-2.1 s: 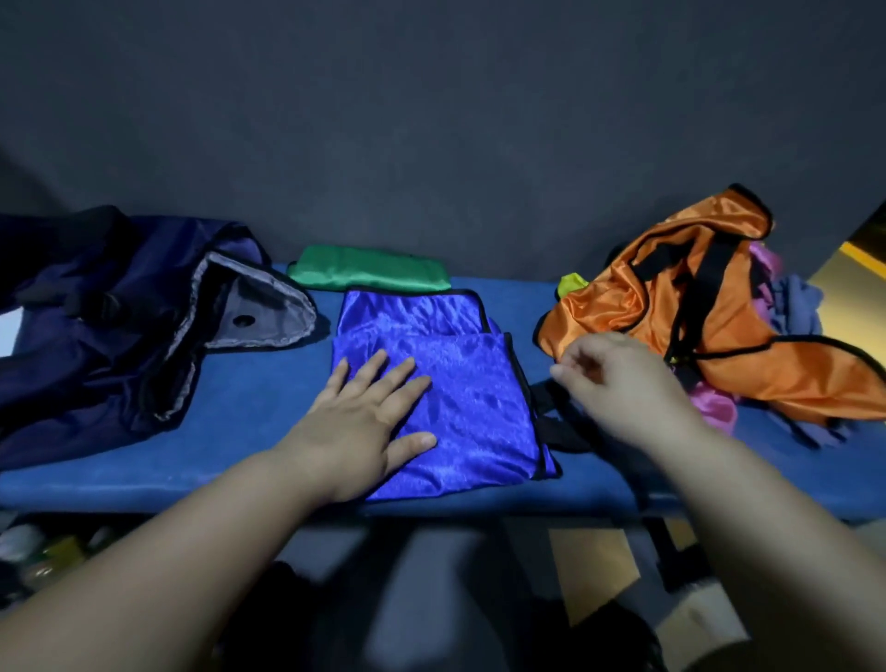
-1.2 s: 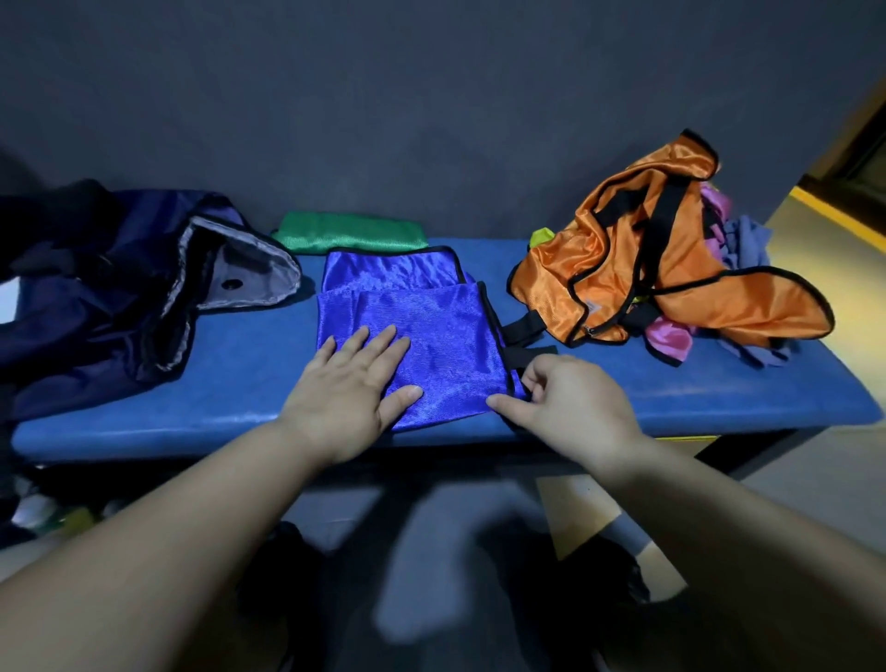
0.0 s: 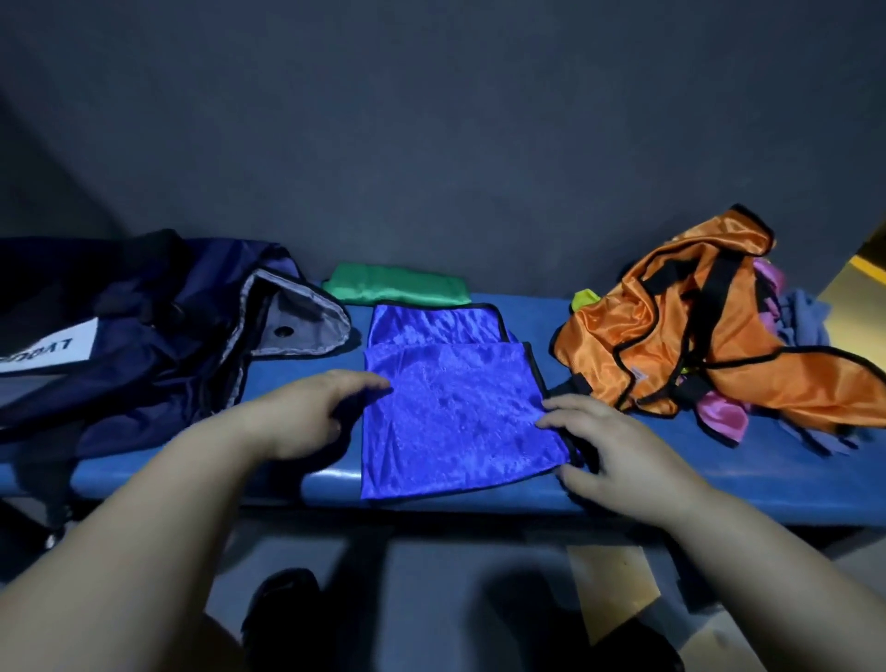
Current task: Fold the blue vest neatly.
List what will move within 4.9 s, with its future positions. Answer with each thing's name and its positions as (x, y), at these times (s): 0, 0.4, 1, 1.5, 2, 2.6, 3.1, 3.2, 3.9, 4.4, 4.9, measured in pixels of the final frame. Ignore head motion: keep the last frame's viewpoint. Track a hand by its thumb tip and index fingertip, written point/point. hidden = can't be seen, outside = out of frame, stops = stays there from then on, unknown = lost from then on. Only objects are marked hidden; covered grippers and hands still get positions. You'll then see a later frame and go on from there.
blue satin vest: (457, 405) (462, 396) (478, 367) (467, 378) (467, 382) (467, 381) (464, 381) (463, 383) (466, 387) (469, 387) (466, 401)
left hand: (330, 422)/(388, 387) (397, 411)/(399, 405) (401, 349)/(390, 367) (391, 388)/(379, 357) (391, 414)/(378, 373) (396, 417)/(383, 372) (393, 415)/(376, 366) (394, 416)/(375, 366) (407, 391)/(386, 347) (455, 436)/(446, 373) (392, 393)/(417, 340)
right hand: (556, 472)/(533, 423) (568, 421)/(551, 417) (556, 293)/(560, 291) (541, 427)/(572, 436) (529, 442)/(560, 456) (540, 439)/(578, 445) (565, 417)/(558, 422) (566, 420)/(560, 430) (546, 393)/(542, 373) (544, 385)/(559, 345) (498, 393)/(521, 407)

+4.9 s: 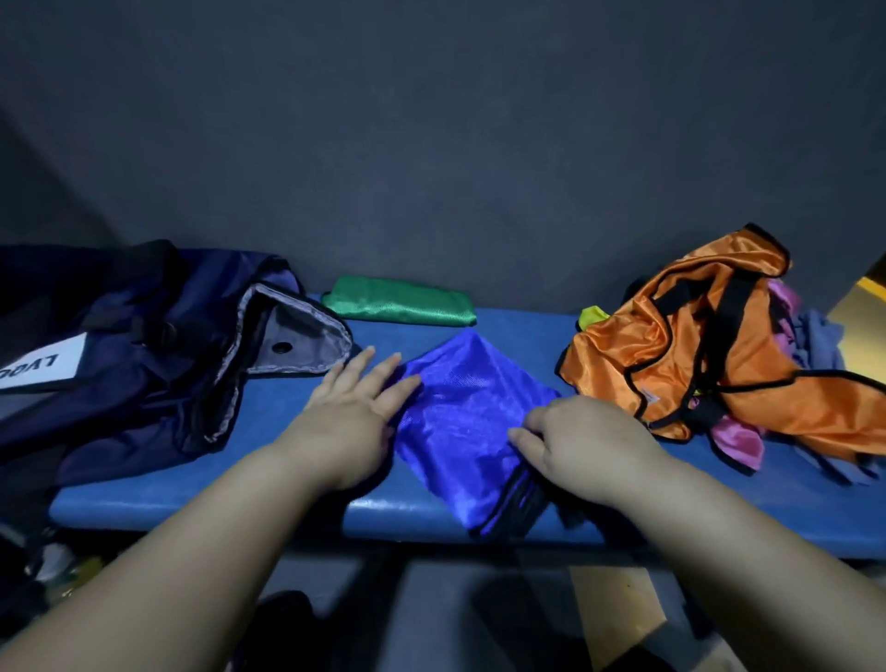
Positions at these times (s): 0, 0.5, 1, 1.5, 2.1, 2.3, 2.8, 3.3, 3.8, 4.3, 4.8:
blue satin vest: (473, 427) (475, 444) (493, 465) (494, 465) (531, 262) (511, 372) (511, 406) (506, 402) stops
left hand: (396, 417)/(422, 361) (487, 522)/(479, 412) (468, 447)/(446, 384) (434, 399)/(417, 396) (451, 258)/(455, 203) (456, 392)/(466, 358) (461, 407)/(458, 417) (442, 401)/(461, 390) (491, 445)/(494, 408) (450, 449)/(461, 393) (428, 453)/(435, 407)
right hand: (508, 420)/(531, 433) (501, 488)/(496, 406) (522, 433)/(542, 412) (538, 433)/(540, 417) (591, 275)/(598, 260) (555, 386)/(566, 378) (560, 412)/(574, 435) (546, 400)/(572, 414) (522, 431)/(503, 401) (563, 452)/(542, 397) (577, 427)/(551, 408)

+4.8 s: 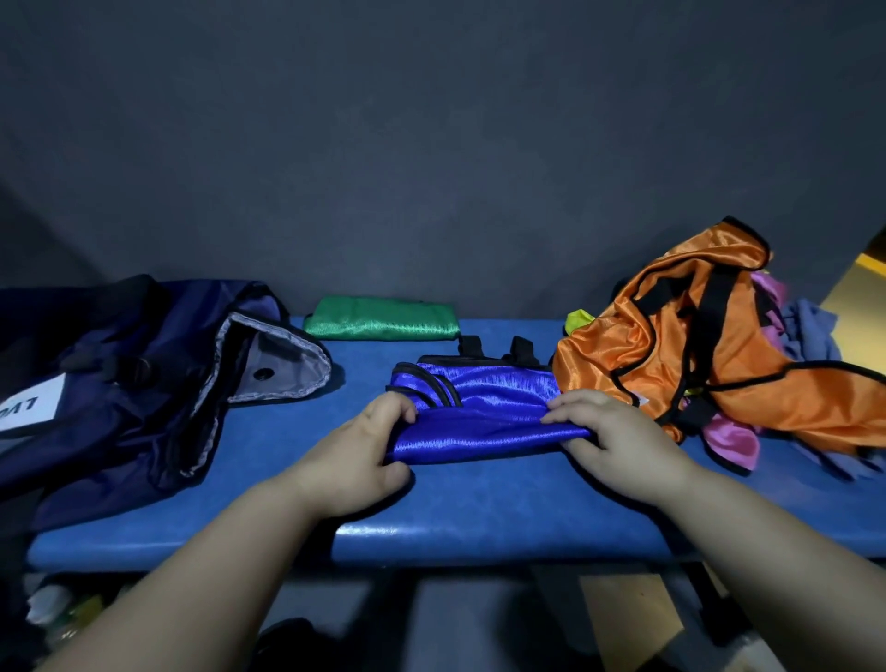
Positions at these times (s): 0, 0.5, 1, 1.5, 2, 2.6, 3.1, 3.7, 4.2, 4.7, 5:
blue satin vest: (482, 416) (474, 433) (478, 434) (476, 435) (472, 440) (455, 323) (393, 306) (394, 302) (392, 305) (389, 306) (381, 304)
left hand: (407, 474)/(415, 426) (399, 402)/(388, 392) (480, 446)/(467, 393) (438, 434)/(423, 380) (396, 415)/(365, 396) (378, 295)/(375, 256) (329, 297)/(311, 279) (364, 300)/(364, 282) stops
right hand: (563, 436)/(536, 418) (541, 409)/(550, 424) (499, 423)/(486, 394) (524, 439)/(510, 388) (525, 434)/(534, 397) (509, 331)/(522, 312) (444, 292)/(448, 286) (443, 308)/(438, 281) (437, 295)/(432, 277) (406, 289)/(419, 291) (386, 283)/(382, 268)

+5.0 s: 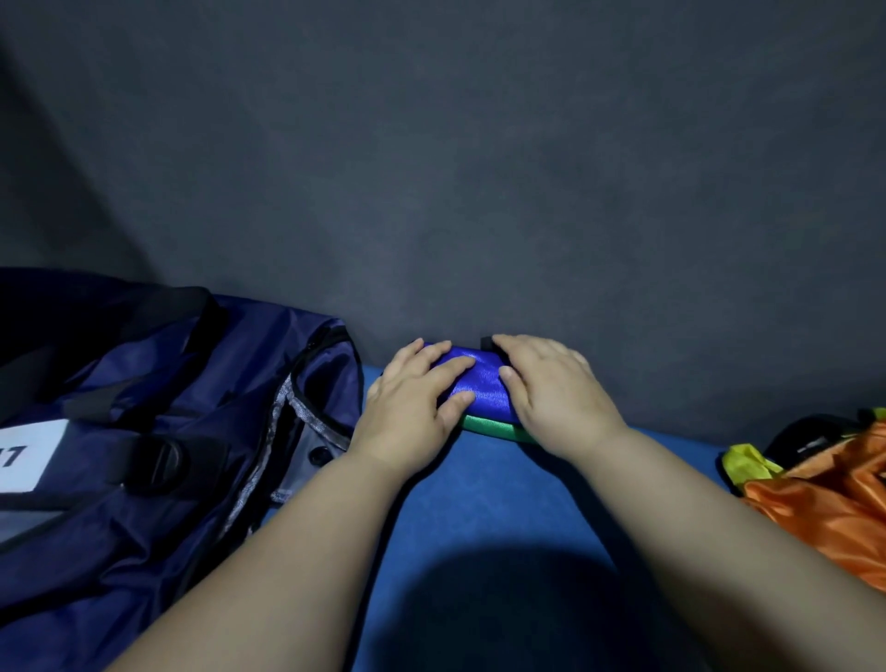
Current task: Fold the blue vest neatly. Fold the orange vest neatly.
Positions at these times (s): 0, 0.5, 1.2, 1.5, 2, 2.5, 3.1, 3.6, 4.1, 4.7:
blue satin vest: (487, 385) (481, 388) (487, 387) (495, 389) (500, 389) (509, 392) (494, 388) stops
orange satin vest: (828, 506) (828, 506) (828, 506) (828, 506) (828, 506) (828, 506) (828, 506) (764, 494) (726, 485) (573, 449)
left hand: (470, 387)/(470, 348) (470, 392)/(467, 352) (477, 400)/(469, 352) (478, 402)/(468, 346) (482, 393)/(461, 341) (473, 388)/(449, 334) (646, 570)/(607, 506) outside/(793, 507) outside outside
right hand: (503, 362)/(495, 336) (478, 369)/(491, 365) (467, 376)/(495, 378) (548, 366)/(550, 358) (556, 426)/(562, 378) (561, 423)/(590, 368) (771, 586)/(782, 512) outside outside outside

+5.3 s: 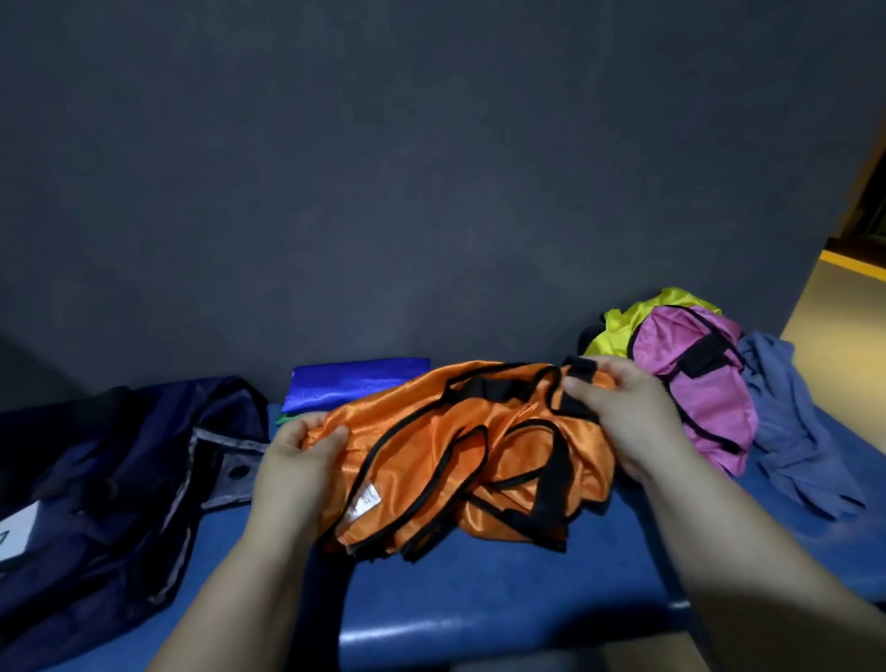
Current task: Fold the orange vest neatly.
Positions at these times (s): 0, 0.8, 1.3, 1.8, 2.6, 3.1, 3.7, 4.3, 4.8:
orange satin vest: (464, 450) (457, 454) (481, 454) (517, 451) (489, 488) (497, 481) (489, 492) (500, 477) (530, 446)
left hand: (345, 423)/(345, 417) (386, 539)/(374, 481) (359, 502)/(355, 492) (395, 483)/(411, 446) (430, 449)/(395, 453) (443, 464)/(415, 428) (434, 461)/(440, 472) (436, 462)/(430, 455) (410, 531)/(383, 475)
right hand: (562, 388)/(566, 367) (494, 528)/(489, 446) (571, 453)/(562, 431) (416, 516)/(410, 448) (445, 413)/(453, 444) (469, 391)/(463, 403) (450, 468)/(453, 429) (494, 382)/(486, 388) unknown

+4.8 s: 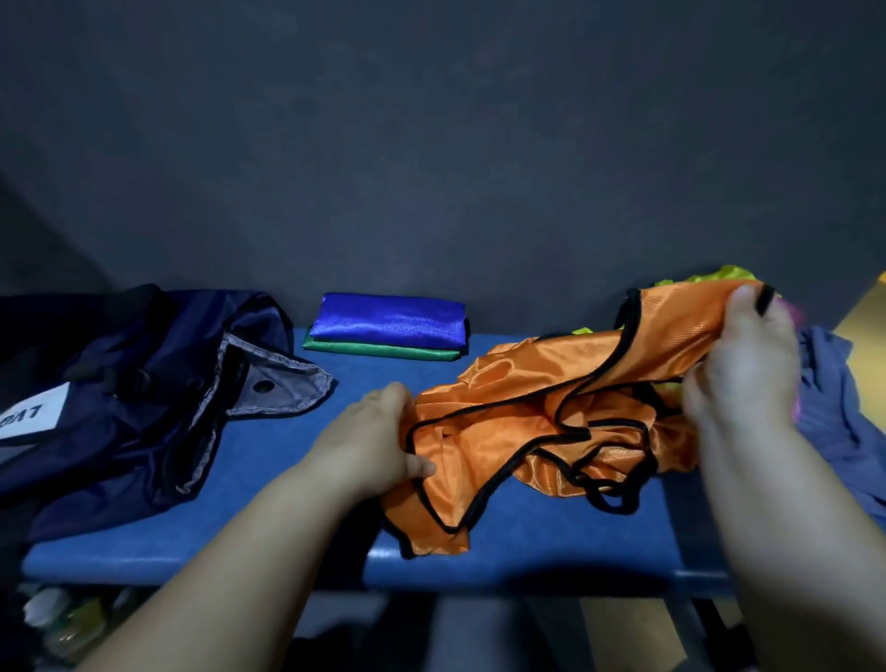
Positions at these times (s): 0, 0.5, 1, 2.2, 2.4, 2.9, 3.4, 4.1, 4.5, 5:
orange satin vest: (547, 409) (529, 413) (535, 415) (521, 419) (519, 418) (520, 419) (523, 425) (523, 425) (520, 426) (530, 418)
left hand: (435, 465)/(413, 407) (410, 364)/(415, 377) (468, 373)/(452, 366) (473, 414)/(463, 389) (461, 401)/(430, 390) (446, 393)/(437, 322) (463, 415)/(460, 336) (463, 392)/(460, 376) (471, 393)/(460, 398) (480, 375)/(499, 385)

